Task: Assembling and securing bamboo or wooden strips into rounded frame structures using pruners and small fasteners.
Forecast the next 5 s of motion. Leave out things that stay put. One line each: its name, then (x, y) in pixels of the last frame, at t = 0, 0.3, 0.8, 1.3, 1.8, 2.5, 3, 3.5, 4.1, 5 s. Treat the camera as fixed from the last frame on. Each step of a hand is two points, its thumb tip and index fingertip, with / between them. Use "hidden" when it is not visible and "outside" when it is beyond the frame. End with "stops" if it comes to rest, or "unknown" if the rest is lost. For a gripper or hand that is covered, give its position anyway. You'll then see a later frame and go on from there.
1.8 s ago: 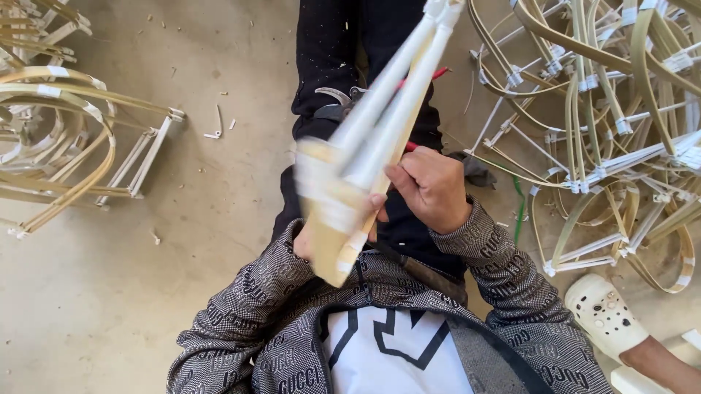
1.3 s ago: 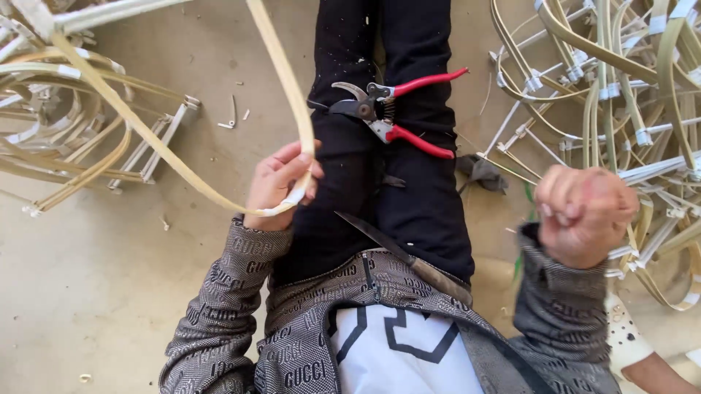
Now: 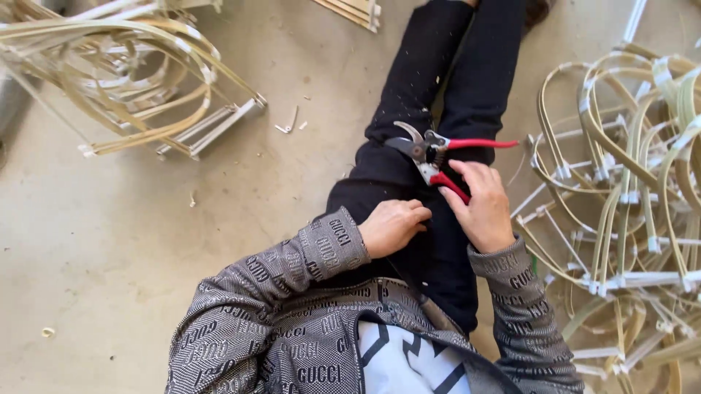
U-shaped bamboo frame with white crossbar: (126, 88) (126, 88) (126, 88) (140, 66) (381, 133) (472, 194) (454, 152) (422, 153) (380, 173) (419, 139)
green-handled scissors: hidden (404, 222) (369, 233) stops
left hand: (420, 231)/(423, 220) (380, 195)/(389, 188) (224, 133)/(212, 96) (53, 43)/(39, 8) (266, 96)/(259, 63) (381, 188)/(403, 162) (409, 227)/(430, 226) (360, 179)/(379, 142) (333, 90)/(331, 57) (323, 108)/(336, 76)
right hand: (443, 191)/(451, 163) (444, 190)/(446, 169) (431, 177)/(437, 147) (436, 176)/(439, 150) (385, 204)/(401, 143) (507, 128)/(502, 133) (485, 139)/(480, 121) (483, 145)/(472, 137) (386, 257)/(408, 241) (473, 200)/(479, 170)

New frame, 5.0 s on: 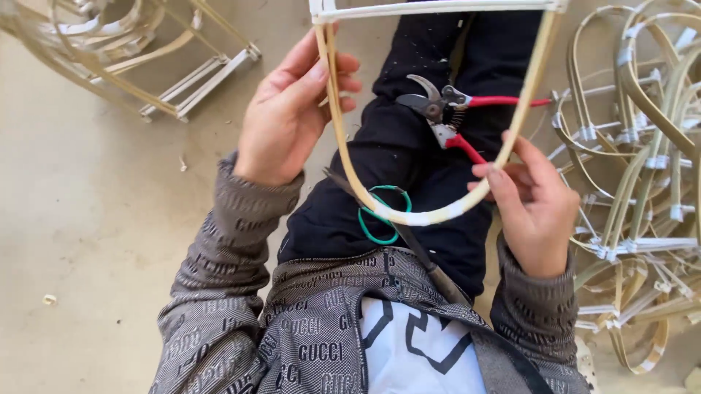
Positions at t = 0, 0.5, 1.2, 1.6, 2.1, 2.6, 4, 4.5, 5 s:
U-shaped bamboo frame with white crossbar: (429, 104) (449, 166) (281, 123) (512, 175) (522, 214) (531, 220) (526, 227) (529, 210) (467, 157)
grey work glove used as a rag: (505, 197) (505, 197) (507, 194) (548, 186) (493, 157) (517, 153) (418, 206) (472, 161) (521, 190)
left hand: (321, 68)/(336, 29) (412, 189)/(426, 154) (350, 164)/(359, 139) (397, 190)/(409, 173) (415, 223)/(431, 198) (410, 226)/(428, 200) (407, 226)/(419, 206) (406, 229)/(423, 205) (378, 209)/(398, 190)
right hand: (490, 176)/(497, 141) (444, 169)/(451, 137) (500, 208)/(520, 193) (537, 192)/(545, 183) (485, 153)/(490, 152) (512, 143)/(507, 141) (433, 186)/(447, 159) (477, 155)/(489, 132) (531, 200)/(551, 188)

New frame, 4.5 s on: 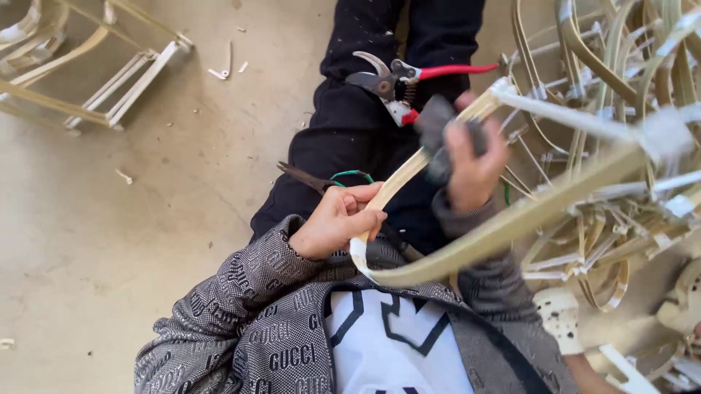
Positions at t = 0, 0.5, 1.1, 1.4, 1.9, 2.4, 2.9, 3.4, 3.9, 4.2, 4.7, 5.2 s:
U-shaped bamboo frame with white crossbar: (504, 186) (436, 137) (300, 134) (405, 156) (417, 198) (390, 216) (375, 208) (372, 211) (367, 209) (362, 209) (381, 187) (369, 217)
wooden-handled knife: (407, 250) (407, 250) (373, 204) (409, 213) (370, 233) (386, 227) (379, 210) (380, 208) (370, 216) (369, 217) (349, 240) (401, 210)
grey work glove used as a rag: (444, 137) (496, 159) (480, 129) stops
left hand: (380, 217)/(396, 188) (346, 203)/(367, 178) (270, 189)/(279, 167) (308, 196)/(328, 181) (322, 216)/(339, 200) (309, 224)/(325, 211) (302, 224)/(319, 216) (303, 219)/(318, 210) (300, 218)/(314, 203) (297, 217)/(310, 201) (310, 199)/(327, 200) (302, 212)/(321, 220)
right hand: (447, 132)/(459, 104) (506, 170)/(525, 156) (374, 215)/(366, 185) (392, 192)/(380, 181) (352, 208)/(345, 189) (376, 190)/(370, 175) (376, 188)/(367, 171) (372, 185)/(359, 171) (366, 190)/(354, 169) (366, 191)/(353, 171) (333, 215)/(329, 193) (379, 181)/(366, 175)

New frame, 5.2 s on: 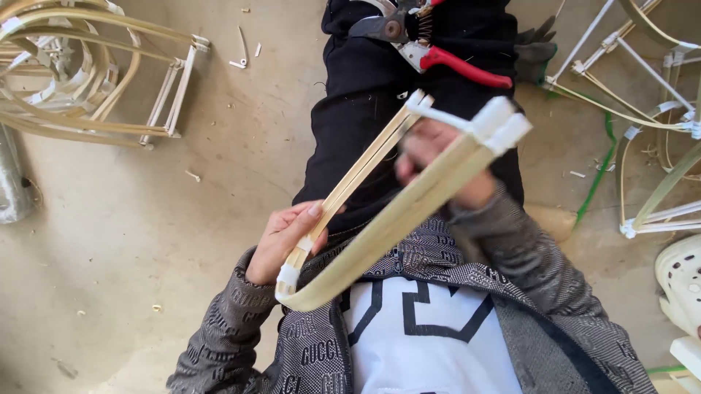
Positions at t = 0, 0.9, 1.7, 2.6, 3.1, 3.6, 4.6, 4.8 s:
U-shaped bamboo frame with white crossbar: (392, 197) (371, 220) (363, 224) (359, 217) (361, 223) stops
wooden-handled knife: (433, 181) (418, 192) (418, 191) (405, 197) (414, 203) (434, 209) (435, 211) (417, 206)
left hand: (317, 205)/(343, 208) (328, 201)/(353, 194) (325, 207)/(348, 204) (326, 200)/(348, 195) stops
right hand: (396, 156)/(385, 150) (399, 162)/(389, 150) (391, 165)/(385, 153) (378, 174)/(364, 168) (396, 170)/(380, 156) (400, 160)/(384, 143) (393, 171)/(381, 144) (387, 167)/(382, 146)

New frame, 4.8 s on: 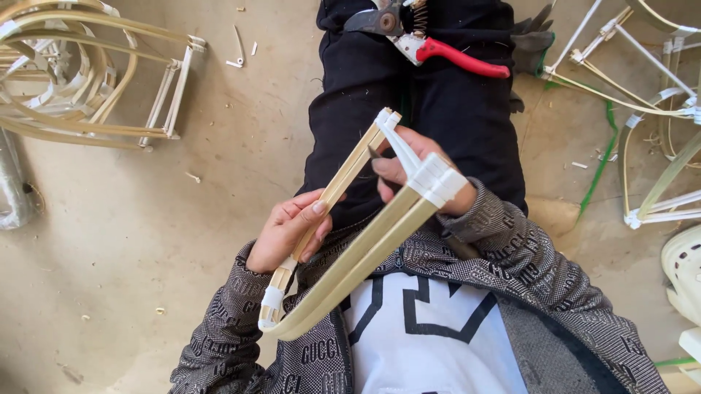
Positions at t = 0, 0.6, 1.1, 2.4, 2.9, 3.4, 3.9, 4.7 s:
U-shaped bamboo frame with white crossbar: (356, 224) (353, 213) (264, 55) (417, 152) (384, 147) (325, 84) (242, 97) (329, 133)
wooden-handled knife: (411, 202) (432, 202) (394, 219) (396, 215) (445, 180) (426, 177) (414, 242) (414, 242)
left hand: (322, 201)/(344, 195) (322, 199)/(344, 192) (290, 128)/(278, 101) (326, 166)/(339, 145) (316, 181)/(331, 160) (330, 172)/(355, 152) (260, 183)/(263, 161) (247, 220)/(277, 188)
right hand: (379, 165)/(375, 144) (383, 157)/(377, 144) (371, 168)/(353, 139) (366, 163)/(359, 140) (402, 103)/(391, 84) (406, 85)/(394, 61) (387, 150)/(372, 100) (372, 57)/(361, 52)

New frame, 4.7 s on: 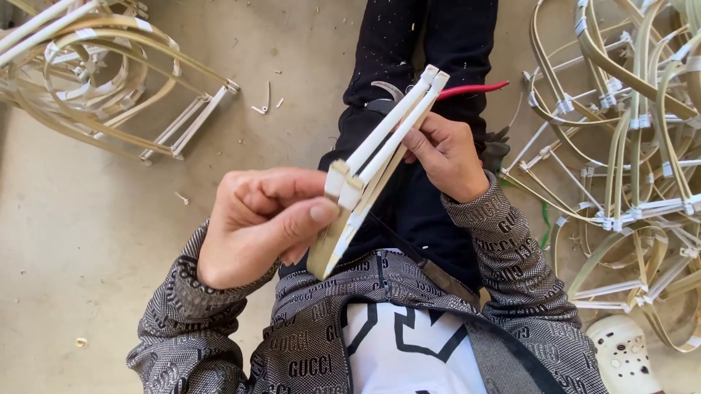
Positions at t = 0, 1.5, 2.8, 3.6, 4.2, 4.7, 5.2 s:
U-shaped bamboo frame with white crossbar: (372, 170) (363, 199) (395, 198) (383, 165) (462, 192) (452, 183) (457, 191)
wooden-handled knife: (427, 266) (411, 227) (398, 240) (421, 261) (421, 261) (421, 261) hidden
grey work glove used as a rag: (495, 149) (495, 149) (495, 149) (508, 149) (418, 139) (392, 173) (379, 206)
left hand: (324, 207)/(345, 192) (329, 204)/(344, 200) (331, 200)/(348, 203) (323, 191)/(345, 185) (360, 190)/(379, 181) (368, 195)/(388, 186) (359, 191)/(385, 185)
right hand: (403, 131)/(393, 126) (396, 212)/(390, 208) (380, 228)/(368, 203) (507, 158)/(518, 141) (422, 134)/(438, 121) (391, 175)/(395, 164) (376, 213)/(374, 201)

